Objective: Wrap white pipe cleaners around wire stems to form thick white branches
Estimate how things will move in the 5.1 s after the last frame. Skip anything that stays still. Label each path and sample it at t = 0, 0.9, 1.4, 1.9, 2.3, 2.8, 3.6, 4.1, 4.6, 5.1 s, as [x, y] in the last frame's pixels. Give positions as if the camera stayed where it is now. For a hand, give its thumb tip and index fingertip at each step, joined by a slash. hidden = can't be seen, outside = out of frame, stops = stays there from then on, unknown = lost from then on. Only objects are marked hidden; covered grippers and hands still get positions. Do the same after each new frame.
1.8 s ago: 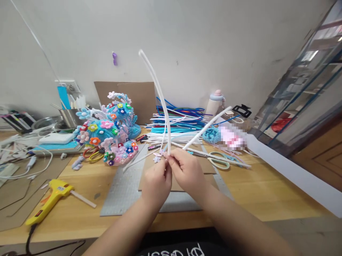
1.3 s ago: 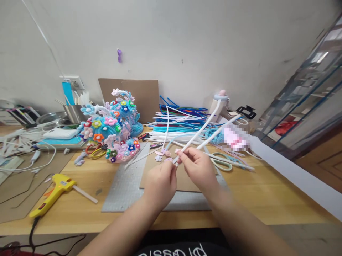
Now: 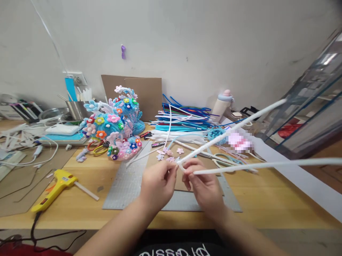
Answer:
wire stem wrapped in white pipe cleaner: [224, 134] [222, 172] [224, 167] [211, 133] [233, 118] [257, 180] [238, 159] [237, 196] [232, 199] [213, 185]
white pipe cleaner: [254, 166] [172, 142] [145, 136] [252, 197] [200, 155] [165, 150] [146, 130] [171, 145] [154, 141] [140, 194]
left hand: [176, 168]/[177, 172] [182, 190]/[184, 187] [177, 185]/[178, 190] [175, 165]/[175, 170] [185, 172]/[179, 179] [198, 200]/[189, 200] [184, 181]/[182, 184] [184, 191]/[178, 190] [182, 174]/[183, 177] [185, 184]/[183, 186]
right hand: [190, 175]/[185, 175] [179, 165]/[182, 172] [176, 170]/[178, 177] [188, 172]/[184, 172] [189, 167]/[186, 170] [186, 189]/[180, 190] [196, 204]/[195, 208] [188, 190]/[180, 195] [185, 184]/[182, 189] [190, 174]/[185, 175]

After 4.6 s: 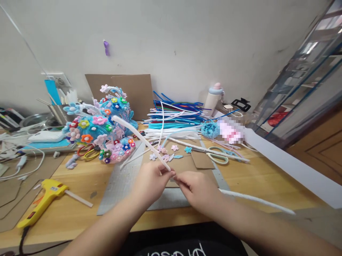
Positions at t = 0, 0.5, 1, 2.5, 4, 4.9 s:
wire stem wrapped in white pipe cleaner: [224, 192] [205, 180] [234, 198] [231, 202] [204, 189] [204, 188]
white pipe cleaner: [144, 141] [131, 198] [161, 160] [165, 177] [147, 183] [152, 183]
left hand: [175, 172]/[176, 175] [177, 182]/[175, 185] [178, 194]/[176, 193] [179, 189]/[175, 190] [179, 194]/[177, 197] [180, 191]/[179, 193]
right hand: [179, 181]/[176, 187] [182, 172]/[177, 173] [185, 206]/[189, 217] [191, 204]/[189, 215] [188, 184]/[183, 188] [190, 185]/[185, 191]

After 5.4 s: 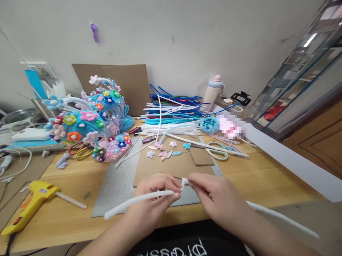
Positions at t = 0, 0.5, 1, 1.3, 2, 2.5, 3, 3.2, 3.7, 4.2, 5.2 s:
wire stem wrapped in white pipe cleaner: [250, 205] [243, 192] [221, 196] [248, 198] [250, 200] [240, 190] [234, 197] [229, 198] [234, 199] [237, 193] [241, 200]
white pipe cleaner: [143, 198] [157, 173] [156, 179] [153, 179] [155, 182] [160, 178] [158, 183] [163, 179] [155, 181] [164, 179] [166, 184]
left hand: [181, 193]/[181, 196] [179, 188]/[176, 191] [174, 185]/[172, 190] [178, 189]/[176, 191] [179, 188]/[176, 191] [174, 182]/[169, 186] [177, 191]/[173, 192] [175, 186]/[171, 191] [174, 186]/[171, 187] [179, 188]/[177, 190] [176, 186]/[175, 189]
right hand: [195, 185]/[191, 192] [199, 205]/[199, 213] [195, 194]/[194, 203] [198, 195]/[196, 202] [196, 191]/[193, 199] [199, 202]/[200, 215] [195, 183]/[188, 190] [196, 203]/[192, 214] [192, 185]/[180, 181] [198, 199]/[181, 200] [190, 194]/[178, 195]

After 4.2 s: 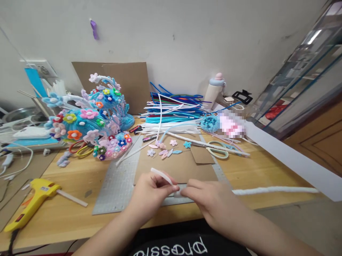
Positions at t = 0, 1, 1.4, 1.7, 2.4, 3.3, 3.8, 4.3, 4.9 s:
wire stem wrapped in white pipe cleaner: [238, 192] [242, 199] [234, 192] [236, 190] [236, 200] [247, 202] [242, 194] [227, 196] [243, 202]
white pipe cleaner: [165, 177] [167, 182] [166, 175] [173, 182] [159, 192] [162, 191] [168, 180] [164, 191] [166, 198]
left hand: [179, 186]/[177, 188] [176, 185]/[175, 188] [175, 183]/[171, 184] [182, 194]/[179, 194] [178, 190]/[177, 192] [179, 190]/[176, 195] [178, 185]/[173, 189] [175, 195]/[171, 198] [176, 197]/[175, 200]
right hand: [198, 197]/[181, 199] [190, 193]/[178, 194] [190, 199]/[175, 196] [191, 198]/[176, 194] [190, 185]/[178, 180] [195, 185]/[181, 181] [196, 200]/[180, 203] [193, 195]/[181, 193] [194, 187]/[182, 184]

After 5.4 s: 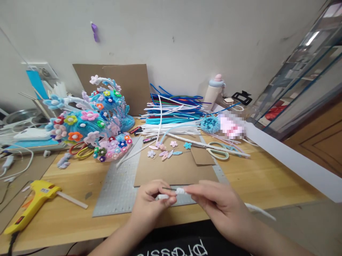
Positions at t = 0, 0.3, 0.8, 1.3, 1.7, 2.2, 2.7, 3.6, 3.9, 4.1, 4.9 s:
wire stem wrapped in white pipe cleaner: [230, 199] [246, 198] [241, 194] [241, 200] [247, 193] [232, 195] [237, 151] [184, 139] [183, 140] [183, 141] [177, 140]
white pipe cleaner: [165, 197] [168, 189] [173, 192] [169, 191] [173, 191] [178, 191] [176, 200] [178, 185] [177, 182] [175, 180] [175, 178]
left hand: [176, 197]/[174, 199] [178, 191]/[175, 194] [174, 188]/[171, 192] [178, 193]/[173, 195] [179, 191]/[175, 194] [175, 193]/[171, 194] [185, 209]/[178, 203] [182, 186]/[182, 194] [180, 186]/[182, 190] [180, 183]/[178, 186] [180, 182]/[177, 182]
right hand: [194, 196]/[181, 194] [200, 201]/[183, 201] [197, 200]/[182, 201] [198, 189]/[185, 185] [203, 198]/[185, 198] [200, 195]/[185, 192] [199, 194]/[192, 201] [182, 145]/[175, 142] [179, 148]/[176, 146] [177, 149]/[177, 147] [177, 149]/[172, 148]

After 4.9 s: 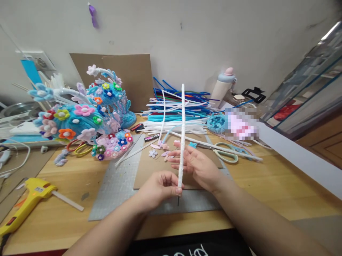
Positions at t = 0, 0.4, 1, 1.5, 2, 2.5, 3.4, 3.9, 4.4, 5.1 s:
wire stem wrapped in white pipe cleaner: [183, 141] [172, 110] [188, 114] [215, 103] [206, 112] [213, 96] [156, 127] [162, 132] [151, 130] [152, 137]
white pipe cleaner: [180, 185] [176, 174] [176, 184] [179, 172] [179, 176] [183, 177] [186, 189] [187, 191] [184, 186] [183, 184]
left hand: [186, 190]/[181, 189] [184, 177]/[178, 176] [183, 174]/[181, 178] [189, 180]/[182, 183] [185, 184]/[180, 189] [183, 181]/[181, 185] [186, 189]/[178, 192] [184, 186]/[187, 180] [181, 178]/[176, 188] [183, 185]/[181, 188]
right hand: [183, 152]/[177, 149] [174, 182]/[172, 191] [177, 182]/[172, 189] [180, 173]/[179, 178] [179, 177]/[176, 184] [183, 174]/[182, 183] [179, 192]/[179, 200] [182, 196]/[180, 200] [177, 189]/[178, 199] [181, 192]/[180, 200]

